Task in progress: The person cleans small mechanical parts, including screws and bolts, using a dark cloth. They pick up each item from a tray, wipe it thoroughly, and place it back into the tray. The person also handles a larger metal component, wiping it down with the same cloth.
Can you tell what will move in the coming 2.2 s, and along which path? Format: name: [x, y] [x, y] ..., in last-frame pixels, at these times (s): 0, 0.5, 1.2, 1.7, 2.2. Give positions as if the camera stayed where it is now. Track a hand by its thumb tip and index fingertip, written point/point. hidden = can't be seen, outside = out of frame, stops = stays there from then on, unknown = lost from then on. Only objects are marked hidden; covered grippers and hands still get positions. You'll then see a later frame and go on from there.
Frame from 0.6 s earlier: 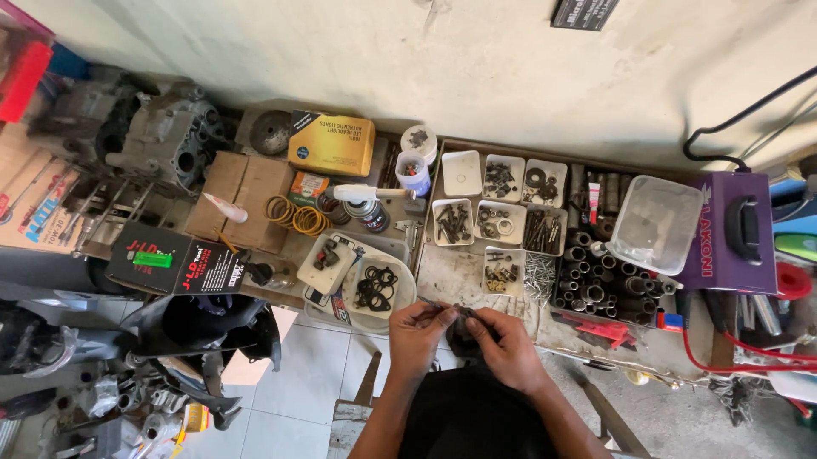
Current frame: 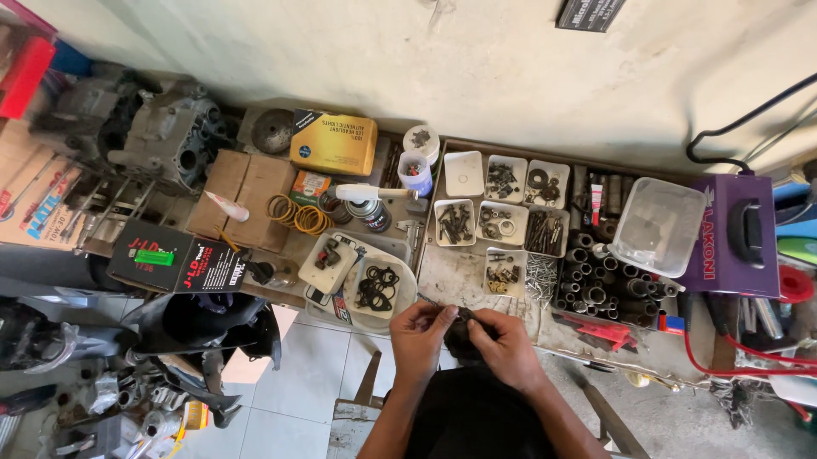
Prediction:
dark cloth: [463, 335] [467, 333] [473, 330] stops
long thin metal bolt: [435, 302] [440, 302] [445, 295] [449, 293] [454, 290]
left hand: [455, 312]/[450, 314] [458, 315]/[458, 311] [459, 305]/[465, 302] [467, 306]/[467, 301] [460, 303]/[463, 284]
right hand: [471, 327]/[460, 329] [475, 329]/[466, 319] [482, 325]/[473, 317] [487, 322]/[475, 317] [478, 323]/[475, 330]

